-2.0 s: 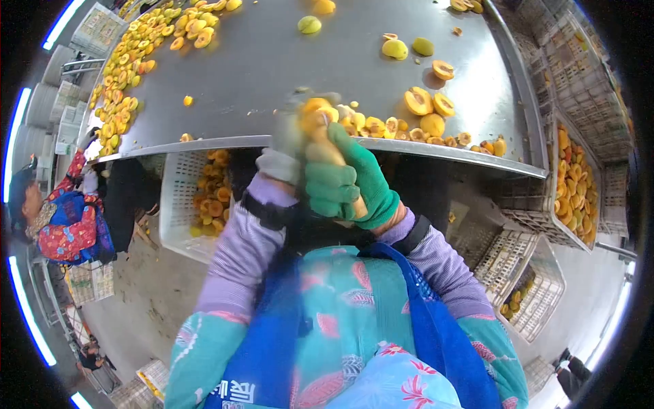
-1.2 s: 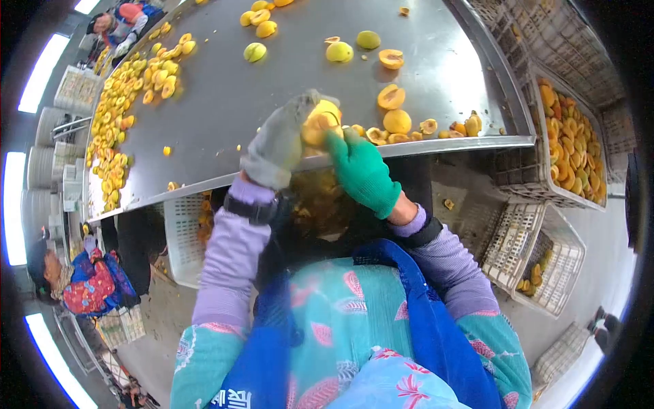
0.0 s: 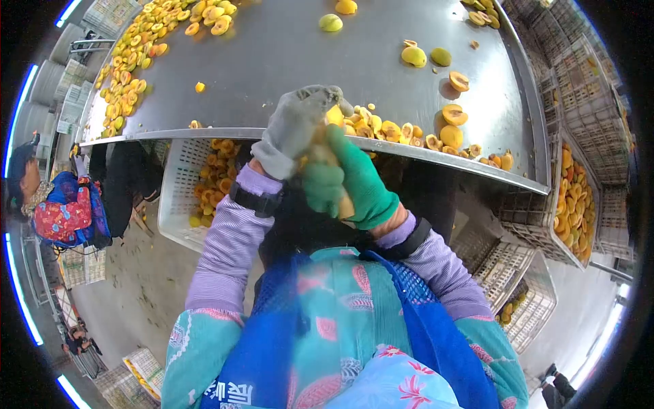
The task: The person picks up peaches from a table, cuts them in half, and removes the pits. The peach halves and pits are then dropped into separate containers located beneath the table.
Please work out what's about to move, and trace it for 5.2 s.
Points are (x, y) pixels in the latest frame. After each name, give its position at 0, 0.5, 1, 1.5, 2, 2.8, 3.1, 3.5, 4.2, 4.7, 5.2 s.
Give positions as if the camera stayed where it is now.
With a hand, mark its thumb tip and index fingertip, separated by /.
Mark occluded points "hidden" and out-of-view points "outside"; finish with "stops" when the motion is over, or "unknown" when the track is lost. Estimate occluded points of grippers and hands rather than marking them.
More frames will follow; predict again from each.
wooden-handled pitting knife: (331, 172) (357, 197) (478, 69) (450, 36) (456, 39) (460, 44) (456, 43) (447, 35) (480, 48) (495, 87) (496, 65)
yellow-orange peach half: (333, 117) (227, 155) hidden hidden hidden hidden hidden hidden hidden hidden hidden
pale green peach half: hidden hidden hidden hidden hidden hidden (340, 5) (340, 5) (364, 46) (337, 85) (337, 85)
deep orange peach half: hidden hidden hidden hidden hidden hidden hidden (349, 58) (387, 99) stops
left hand: (333, 92)/(346, 107) (222, 124)/(227, 127) (214, 39)/(206, 50) (211, 12)/(208, 15) (185, 20)/(183, 24) (212, 14)/(211, 10) (262, 4)/(267, 1) (220, 22)/(218, 20) (308, 12)/(309, 13) outside (375, 55)/(375, 34)
right hand: (335, 126)/(324, 156) (345, 156)/(346, 188) (466, 75)/(473, 76) (442, 37)/(449, 39) (446, 38)/(455, 43) (448, 45)/(460, 47) (445, 42)/(455, 43) (437, 35)/(447, 37) (470, 51)/(471, 49) (490, 87)/(496, 93) (484, 67)/(488, 76)

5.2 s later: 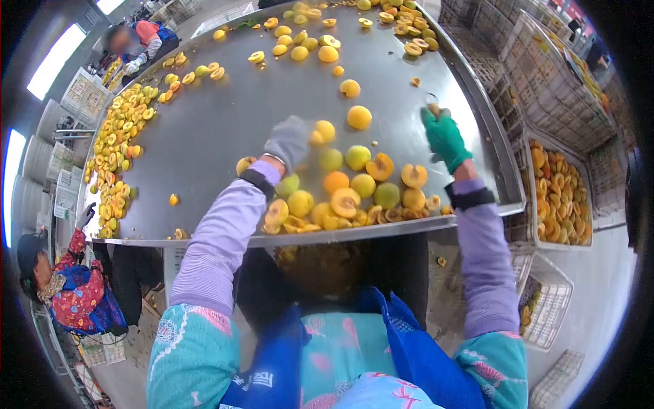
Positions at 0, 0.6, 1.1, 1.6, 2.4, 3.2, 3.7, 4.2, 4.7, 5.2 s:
wooden-handled pitting knife: (433, 108) (305, 231) hidden hidden (299, 239) (286, 282) (319, 286) (296, 224) (305, 214) (283, 241)
yellow peach half: hidden (296, 224) (299, 232) (297, 226) (290, 226) (278, 233) hidden hidden hidden hidden
blushed orange peach half: (245, 167) (245, 167) (245, 167) (245, 167) (245, 167) (245, 167) (245, 167) (253, 177) (271, 219) (267, 237)
left hand: (314, 142)/(310, 119) (289, 216)/(295, 204) (291, 212)/(303, 215) (292, 218)/(293, 207) (274, 209)/(293, 207) (272, 216)/(289, 218) (206, 234)/(207, 233) (246, 177)/(245, 175) (284, 230)/(282, 195) (252, 226)/(273, 207)
right hand: (420, 118)/(429, 122) (306, 244)/(315, 237) (301, 264)/(296, 242) (294, 260)/(290, 242) (293, 255)/(292, 244) (280, 243)/(275, 269) (306, 260)/(305, 283) (297, 241)/(296, 236) (298, 220)/(300, 233) (283, 255)/(296, 246)

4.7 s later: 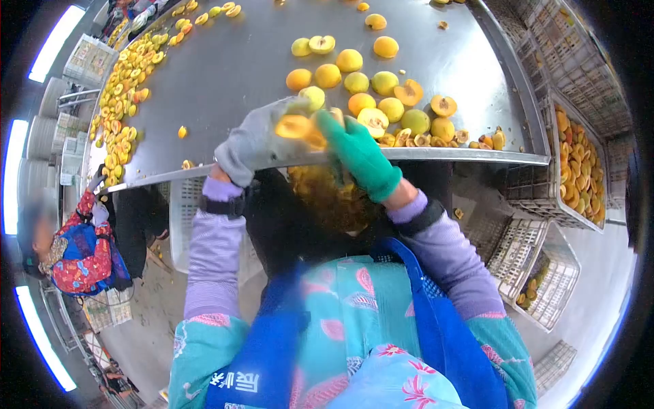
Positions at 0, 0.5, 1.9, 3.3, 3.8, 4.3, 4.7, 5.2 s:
wooden-handled pitting knife: (333, 119) (307, 146) (315, 163) (296, 207) (353, 213) (315, 145) (316, 148) (319, 158)
blushed orange peach half: (293, 127) (288, 144) (310, 145) (262, 158) hidden hidden hidden hidden
pale yellow peach half: (296, 132) (296, 132) (296, 132) (296, 132) (296, 132) (299, 138) (305, 134) (313, 138)
left hand: (308, 136)/(307, 101) (272, 126)/(298, 109) (291, 125)/(307, 127) (243, 140)/(262, 144) (223, 152)/(208, 146) (303, 130)/(304, 118) (293, 121)/(311, 118) (305, 122)/(319, 125)
right hand: (326, 122)/(326, 142) (307, 162)/(321, 154) (307, 180)/(305, 164) (280, 184)/(286, 213) (336, 184)/(339, 203) (316, 168)/(320, 157) (317, 173)/(318, 155) (309, 172)/(315, 154)

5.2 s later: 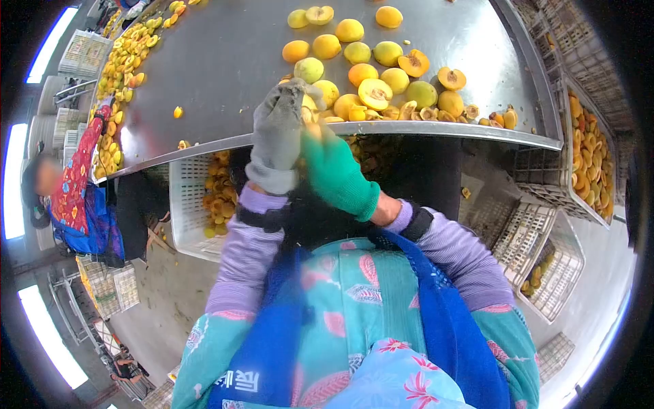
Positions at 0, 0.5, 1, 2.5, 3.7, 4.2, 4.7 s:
wooden-handled pitting knife: (314, 131) (317, 127) hidden (367, 121) (331, 174) (344, 190) (357, 102)
pale yellow peach half: (308, 110) (312, 108) (327, 91) hidden hidden hidden hidden
yellow peach half: (325, 93) (325, 93) hidden (311, 87) (320, 113) hidden hidden
left hand: (297, 92)/(313, 95) (295, 88)/(317, 92) (325, 76)/(333, 81) (322, 92)/(317, 79) (326, 96)/(330, 101) (215, 126)/(217, 124) (297, 53)/(313, 54)
right hand: (303, 147)/(310, 127) (309, 144)/(313, 121) (312, 125)/(306, 118) (358, 124)/(352, 126) (320, 121)/(312, 153) (330, 148)/(327, 177) (346, 115)/(349, 118)

